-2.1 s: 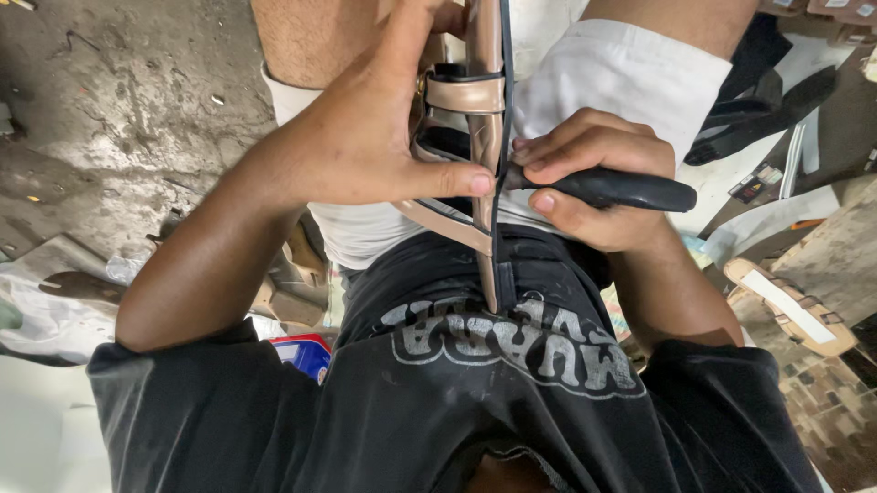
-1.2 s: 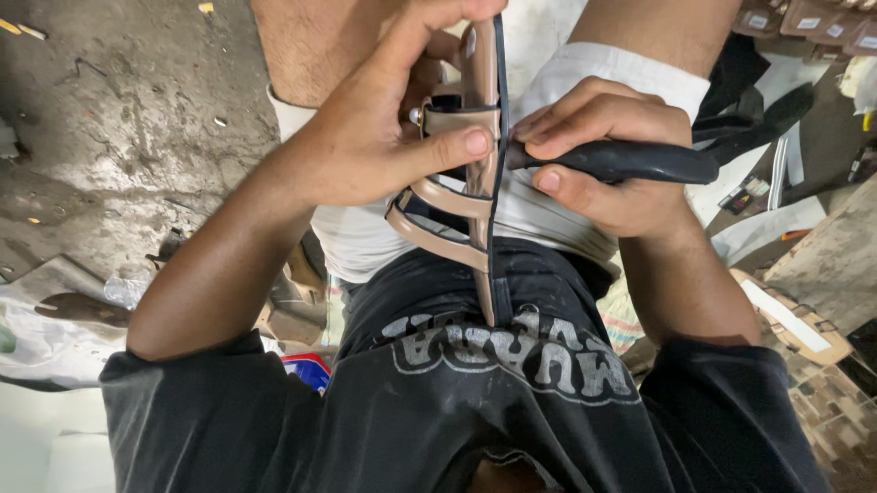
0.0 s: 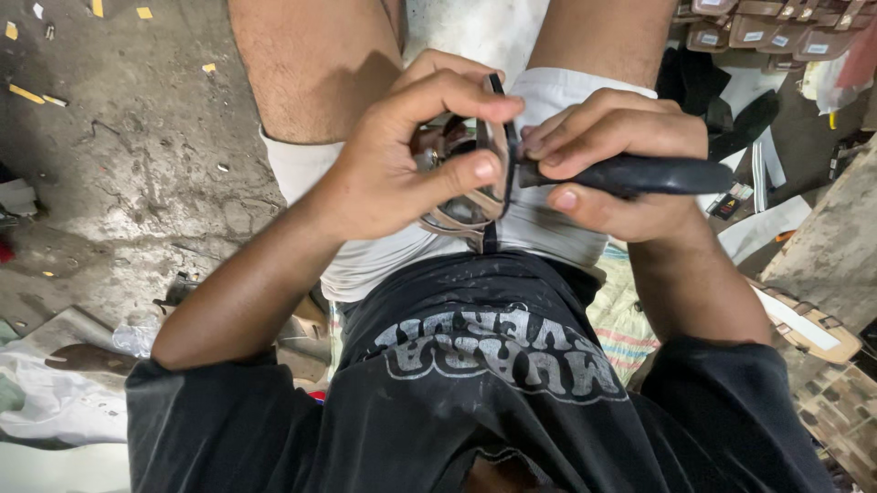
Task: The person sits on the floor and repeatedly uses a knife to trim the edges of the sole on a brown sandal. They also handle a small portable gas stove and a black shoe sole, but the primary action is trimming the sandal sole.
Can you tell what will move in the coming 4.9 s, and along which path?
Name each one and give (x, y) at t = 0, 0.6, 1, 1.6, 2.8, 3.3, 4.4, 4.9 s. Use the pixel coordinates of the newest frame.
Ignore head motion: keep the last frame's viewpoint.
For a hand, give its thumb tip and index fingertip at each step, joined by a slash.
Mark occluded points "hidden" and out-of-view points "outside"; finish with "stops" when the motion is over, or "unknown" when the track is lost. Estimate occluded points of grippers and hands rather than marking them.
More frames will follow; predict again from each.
brown strappy sandal with pearl studs: (482, 171) (494, 191) (494, 202) (487, 250) (472, 188) (468, 197) (485, 202) (486, 196)
black-handled hammer: (623, 175) (642, 216) (611, 237) (582, 292) (573, 269) (572, 278) (588, 269) (584, 260)
left hand: (496, 179)/(501, 124) (514, 216)/(520, 174) (504, 264)/(538, 148) (496, 295)/(531, 239) (491, 228)/(429, 107) (473, 280)/(477, 115) (484, 277)/(495, 146) (493, 282)/(506, 164)
right hand: (545, 192)/(549, 160) (564, 227)/(569, 200) (553, 257)/(556, 236) (531, 299)/(536, 286) (499, 255)/(533, 220) (523, 285)/(525, 268) (538, 288)/(539, 268) (527, 287)/(529, 267)

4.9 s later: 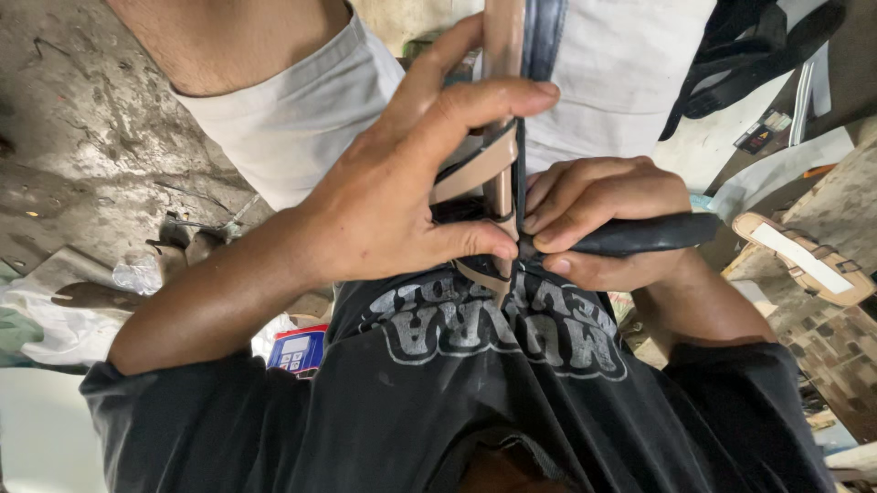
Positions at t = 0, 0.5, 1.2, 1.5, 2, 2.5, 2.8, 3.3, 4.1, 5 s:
brown strappy sandal with pearl studs: (500, 153) (511, 169) (515, 180) (514, 191) (518, 192) (518, 199) (513, 193) (496, 165) (535, 175) (552, 93)
black-handled hammer: (619, 237) (632, 244) (639, 249) (640, 238) (653, 220) (659, 227) (663, 206) (576, 176) (572, 209) (572, 209)
left hand: (504, 261)/(530, 109) (487, 232)/(501, 53) (496, 237)/(526, 39) (497, 220)/(526, 55) (498, 200)/(534, 52) (517, 212)/(544, 62) (506, 195)/(532, 54) (492, 152)/outside (514, 102)/outside outside
right hand: (546, 267)/(549, 243) (575, 265)/(573, 243) (566, 283)/(570, 256) (559, 260)/(563, 233) (581, 234)/(585, 205) (559, 243)/(567, 211) (573, 233)/(572, 203) (574, 193)/(584, 126) (582, 199)/(574, 149) (561, 233)/(607, 149)

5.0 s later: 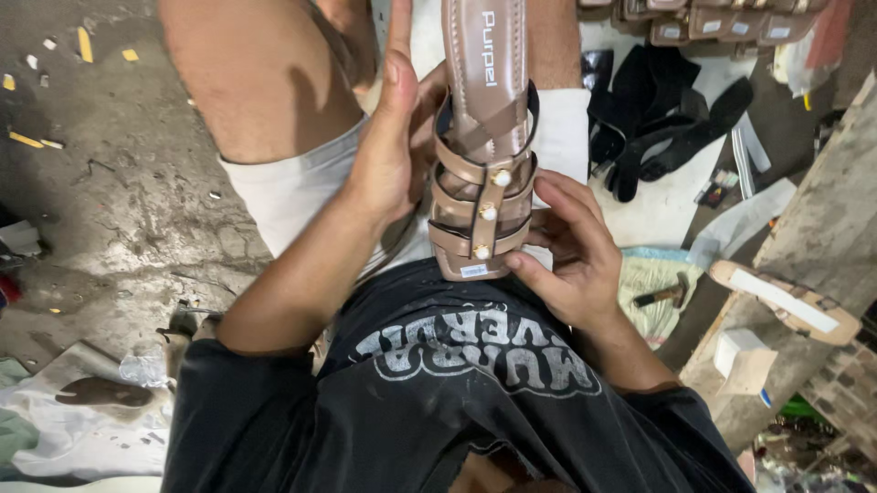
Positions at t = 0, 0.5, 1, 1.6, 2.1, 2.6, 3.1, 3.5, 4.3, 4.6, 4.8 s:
brown strappy sandal with pearl studs: (484, 144) (486, 160) (487, 203) (425, 71) (440, 83) (404, 93) (392, 82) (380, 85) (350, 81) (334, 69) (325, 75)
left hand: (390, 64)/outside (426, 61)/(478, 30) (263, 166)/(435, 43) (312, 60)/(447, 9) (351, 78)/(471, 47) (277, 62)/outside (259, 57)/outside (255, 74)/(391, 2) (267, 182)/(365, 22) (231, 161)/(364, 4) (207, 121)/outside
right hand: (513, 256)/(540, 183) (545, 234)/(574, 163) (696, 188)/(604, 146) (516, 192)/(542, 168) (409, 174)/(427, 167) (472, 189)/(497, 133) (467, 183)/(482, 118) (461, 122)/(486, 123) (483, 130)/(442, 178) (492, 163)/(437, 184) (488, 180)/(490, 153)

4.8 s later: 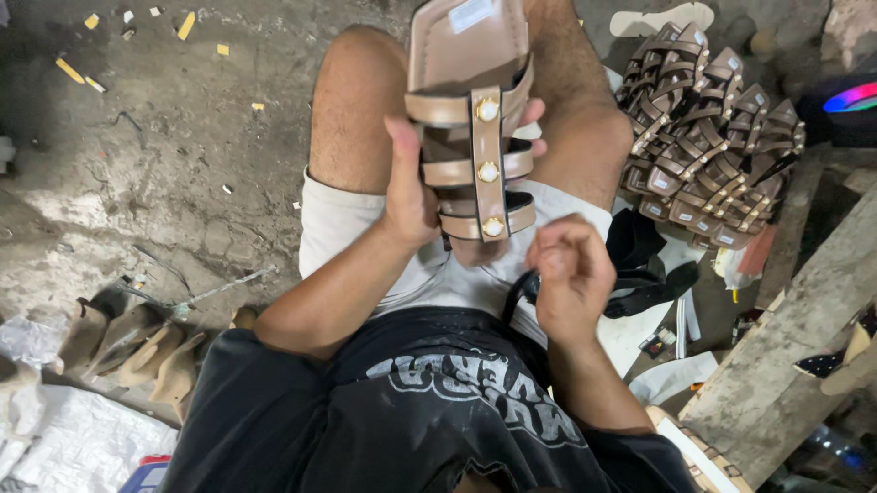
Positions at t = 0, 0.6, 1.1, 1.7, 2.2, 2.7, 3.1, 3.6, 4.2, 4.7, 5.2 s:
brown strappy sandal with pearl studs: (473, 130) (488, 126) (485, 145) (485, 148) (478, 151) (486, 177) (492, 143) (477, 163) (480, 158) (537, 225) (524, 212)
left hand: (383, 122)/(510, 87) (521, 187)/(433, 67) (405, 84)/(521, 86) (398, 97)/(512, 90) (396, 88)/(515, 85) (401, 90)/(500, 95) (410, 94)/(426, 75) (399, 78)/(489, 79) (408, 104)/(511, 93) (516, 206)/(568, 231) (491, 179)/(559, 203)
right hand: (550, 245)/(543, 230) (479, 232)/(481, 208) (481, 252)/(462, 222) (502, 229)/(466, 216) (506, 236)/(464, 213) (572, 262)/(487, 209) (537, 257)/(557, 193) (529, 290)/(527, 225) (522, 259)/(562, 201) (605, 134)/(592, 126) (665, 215)/(635, 192)

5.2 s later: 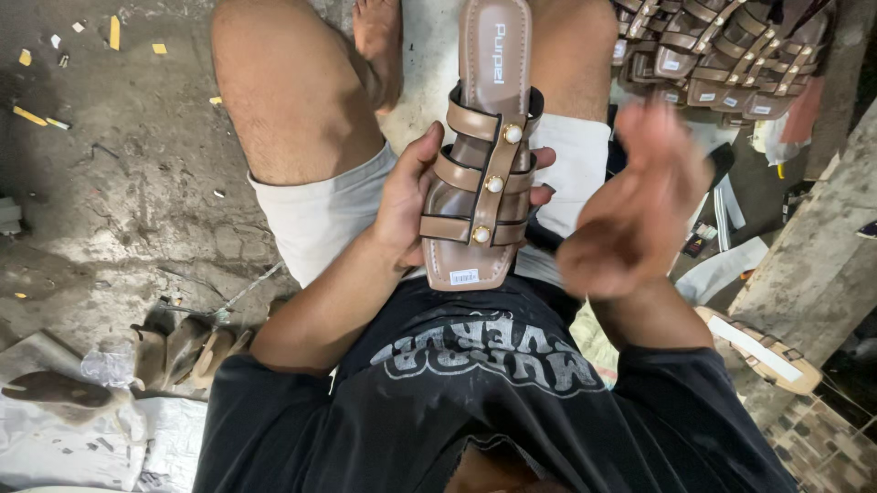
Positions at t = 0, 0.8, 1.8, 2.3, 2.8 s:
brown strappy sandal with pearl studs: (484, 153) (530, 90) (662, 5) (644, 16) (617, 32)
left hand: (433, 127)/(525, 127) (541, 203)/(529, 101) (538, 151)/(544, 94) (538, 160)/(544, 108) (396, 224)/(397, 217)
right hand: (656, 108)/(617, 84) (511, 245)/(624, 95) (613, 30)/(711, 2) (594, 61)/(680, 34) (608, 64)/(607, 83)

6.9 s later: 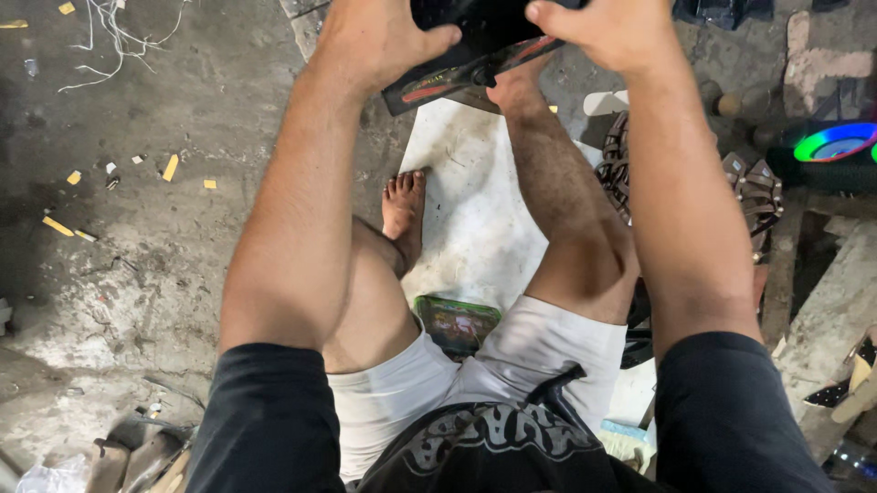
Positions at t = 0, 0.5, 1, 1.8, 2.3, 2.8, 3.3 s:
black portable gas stove: (473, 44) (485, 49) (486, 44) (504, 35) (485, 55) (465, 75) (465, 75)

